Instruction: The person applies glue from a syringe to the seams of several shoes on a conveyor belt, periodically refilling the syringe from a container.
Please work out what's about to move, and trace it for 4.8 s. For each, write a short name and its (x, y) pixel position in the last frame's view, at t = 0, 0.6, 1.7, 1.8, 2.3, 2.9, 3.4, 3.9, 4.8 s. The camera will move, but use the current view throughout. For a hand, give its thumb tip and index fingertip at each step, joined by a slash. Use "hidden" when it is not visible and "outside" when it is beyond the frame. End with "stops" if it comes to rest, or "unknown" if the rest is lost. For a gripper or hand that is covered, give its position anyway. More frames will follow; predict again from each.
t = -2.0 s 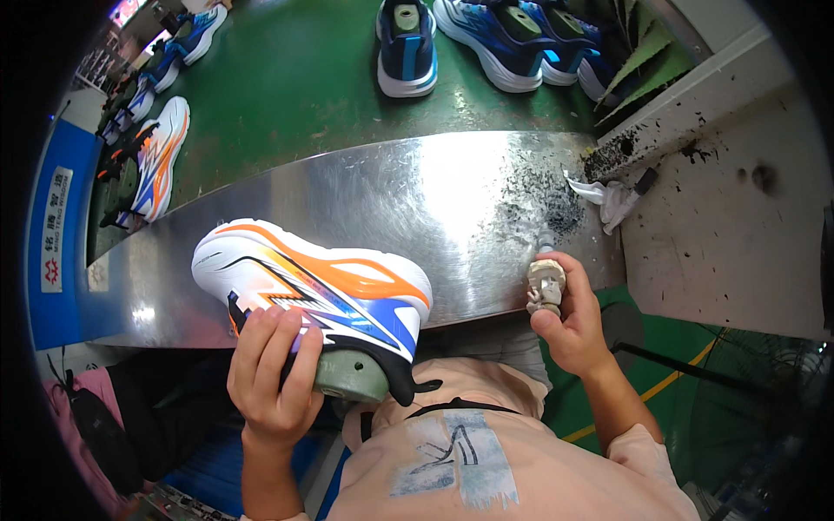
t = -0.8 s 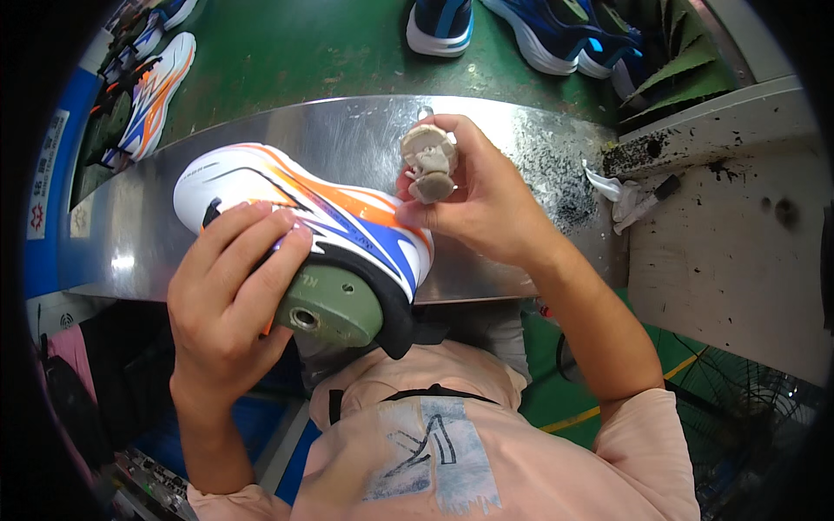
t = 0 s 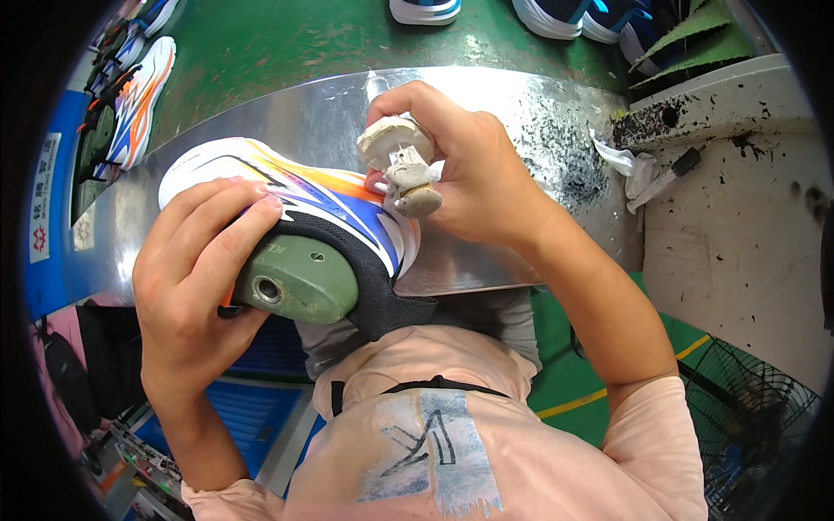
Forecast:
glue syringe wrapped with tape: (399, 156) (490, 156) (166, 144) (132, 175) (139, 202) (140, 233) (297, 316) (471, 335) (521, 281)
white, orange and blue sneaker: (300, 228) (315, 227) (256, 279) (257, 270) (282, 264) (266, 267) (261, 272) (267, 280) (317, 236)
left hand: (260, 273)/(273, 203) (253, 270)/(275, 190) (301, 366)/(307, 355) (308, 379)/(315, 364) (324, 398)/(320, 371) (309, 389)/(318, 371) (306, 371)/(310, 360) (287, 353)/(283, 340) (269, 294)/(270, 215)
right hand: (375, 191)/(375, 124) (443, 213)/(475, 121) unknown

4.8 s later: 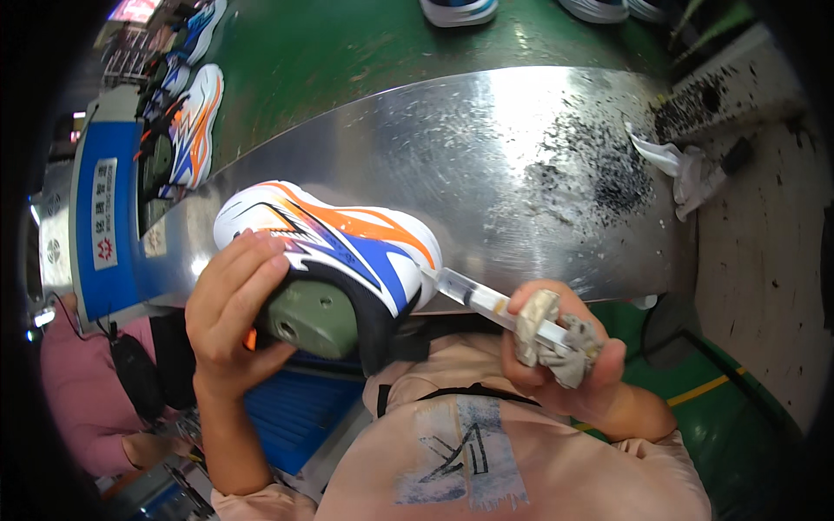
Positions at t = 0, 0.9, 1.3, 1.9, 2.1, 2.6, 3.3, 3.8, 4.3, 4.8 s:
glue syringe wrapped with tape: (515, 317) (537, 351) (582, 302) (228, 309) (254, 326) (486, 407) (571, 388) (539, 349) (628, 269) (573, 231)
white, orange and blue sneaker: (332, 267) (429, 296) (396, 288) (342, 308) (359, 309) (353, 322) (350, 290) (358, 230) (287, 102) (323, 5)
left hand: (296, 315)/(283, 255) (413, 255)/(334, 170) (385, 269)/(355, 179) (319, 371)/(306, 371) (337, 382)/(316, 370) (315, 373)/(303, 372) (313, 343)/(256, 299) (287, 267)/(281, 176) (242, 125)/(253, 80) (279, 26)/(270, 7)
right hand: (639, 349)/(492, 301) (622, 458)/(510, 301) (667, 306)/(569, 286) (145, 258)/(264, 292) (151, 358)/(303, 307) outside/(505, 376) (652, 507)/(551, 356) (569, 468)/(525, 323) (599, 394)/(609, 230) (522, 299)/(558, 229)

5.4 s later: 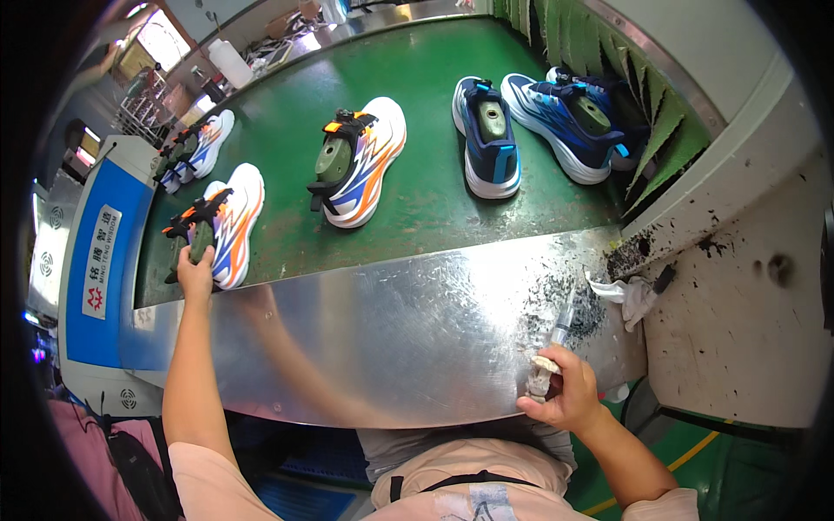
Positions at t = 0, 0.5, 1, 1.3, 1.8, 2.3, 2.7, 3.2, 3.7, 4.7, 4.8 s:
glue syringe wrapped with tape: (550, 354) (544, 350) (547, 347) (543, 346) (550, 348) (554, 347) (547, 370) (588, 375) (640, 347) (542, 373) (535, 371)
white, orange and blue sneaker: (227, 228) (265, 263) (329, 345) (340, 359) (351, 389) (353, 387) (343, 391) (349, 383) (379, 361) (420, 354) (414, 352)
left hand: (209, 248)/(200, 247) (226, 289)/(213, 289) (285, 394)/(281, 316) (323, 388)/(334, 343) (333, 422)/(335, 389) (341, 415)/(340, 376) (336, 415)/(338, 380) (345, 413)/(342, 374) (351, 402)/(343, 356) (326, 382)/(352, 312) (323, 385)/(347, 304)
right hand: (514, 404)/(542, 354) (512, 393)/(538, 343) (513, 396)/(539, 344) (513, 394)/(539, 342) (517, 392)/(544, 338) (523, 388)/(549, 333) (525, 407)/(547, 356) (603, 398)/(585, 355) (650, 353)/(625, 337) (519, 406)/(530, 360) (522, 400)/(528, 356)

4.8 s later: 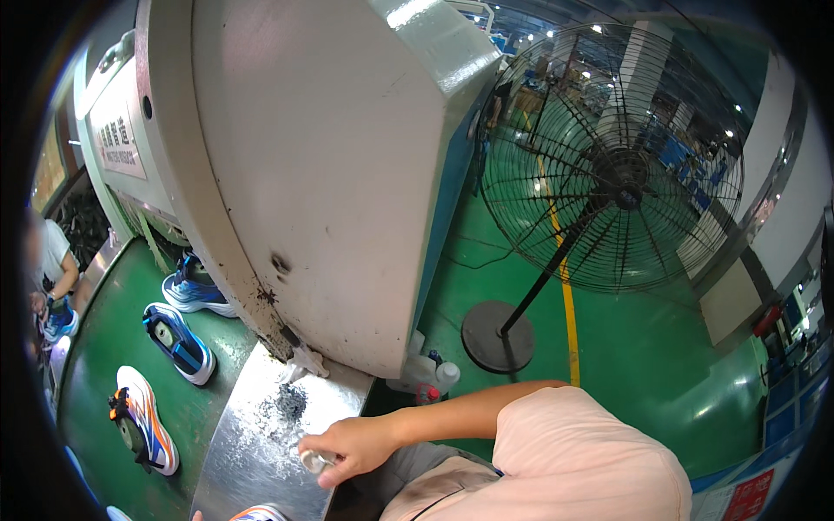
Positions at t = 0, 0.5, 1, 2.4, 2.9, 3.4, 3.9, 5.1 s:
glue syringe wrapped with tape: (313, 457) (294, 434) (224, 490) outside outside (306, 514) (309, 497) outside
white, orange and blue sneaker: (258, 514) outside outside outside outside outside outside outside
left hand: outside/(200, 520) outside outside outside outside outside outside (258, 514)/(218, 515)
right hand: (324, 479)/(304, 453) (295, 454)/(286, 432) (193, 454)/(216, 486) outside outside (296, 479)/(314, 512) (318, 458)/(310, 499) outside/(314, 519)

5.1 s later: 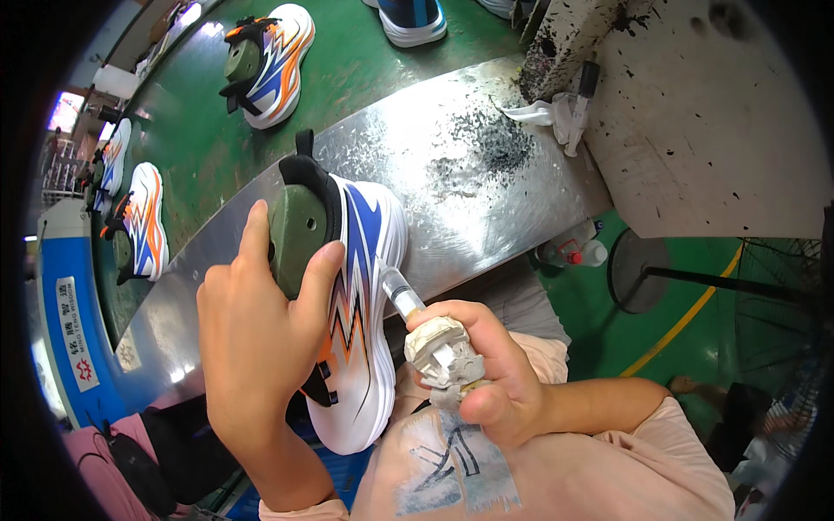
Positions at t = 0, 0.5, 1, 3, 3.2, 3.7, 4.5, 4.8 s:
glue syringe wrapped with tape: (430, 332) (326, 215) (207, 355) (454, 276) (432, 289) (421, 194) (521, 183) (523, 166)
white, orange and blue sneaker: (345, 306) (281, 343) (260, 370) (297, 270) (285, 264) (157, 162) (316, 23) (296, 33)
left hand: (330, 247)/(265, 214) (309, 375)/(295, 337) (315, 412)/(299, 417) (254, 309)/(218, 244) (240, 296)/(215, 234) (172, 156)/(150, 138) outside/(306, 8) (325, 98)/(292, 88)
right hand: (473, 402)/(413, 311) (360, 149)/(307, 211) (135, 326)/(243, 340) (537, 350)/(443, 273) (500, 394)/(427, 284) (426, 249)/(432, 179) (514, 229)/(516, 174) (521, 204)/(516, 159)

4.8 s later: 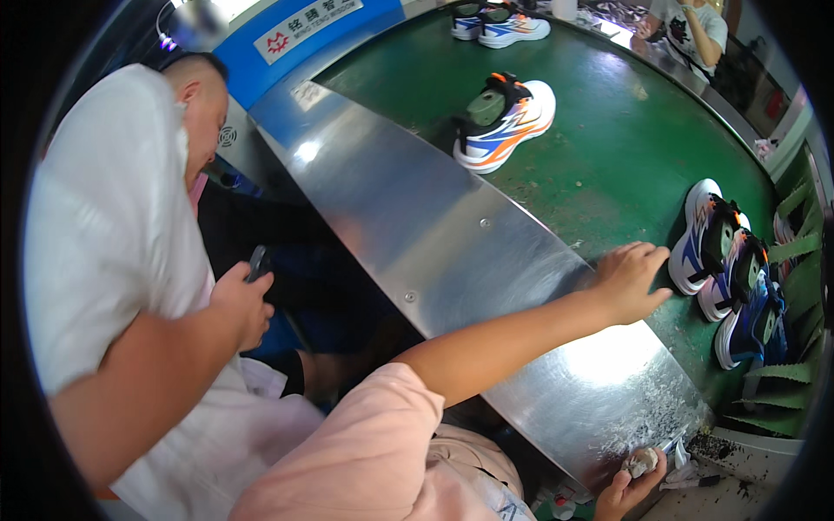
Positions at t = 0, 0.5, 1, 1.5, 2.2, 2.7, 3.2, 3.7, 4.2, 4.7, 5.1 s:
glue syringe wrapped with tape: (648, 458) (659, 456) (642, 473) (648, 463) (663, 466) (657, 456) (657, 456) (657, 455) (656, 455) (657, 453) (649, 453)
white, orange and blue sneaker: (503, 122) (503, 122) (503, 122) (503, 122) (503, 122) (503, 122) (503, 122) (503, 122) (503, 122) (516, 123) (504, 202)
left hand: (664, 295)/(662, 253) (618, 313)/(613, 269) (608, 321)/(610, 275) (609, 319)/(609, 277) (614, 315)/(611, 273) (613, 315)/(609, 273) (615, 313)/(611, 272) (612, 313)/(609, 272) (527, 142)/(474, 109) (508, 129)/(496, 115) (476, 227)/(472, 185)
right hand: (623, 472)/(650, 449) (659, 466)/(672, 445) (616, 489)/(653, 467) (626, 475)/(660, 457) (649, 476)/(674, 459) (638, 462)/(668, 448) unknown

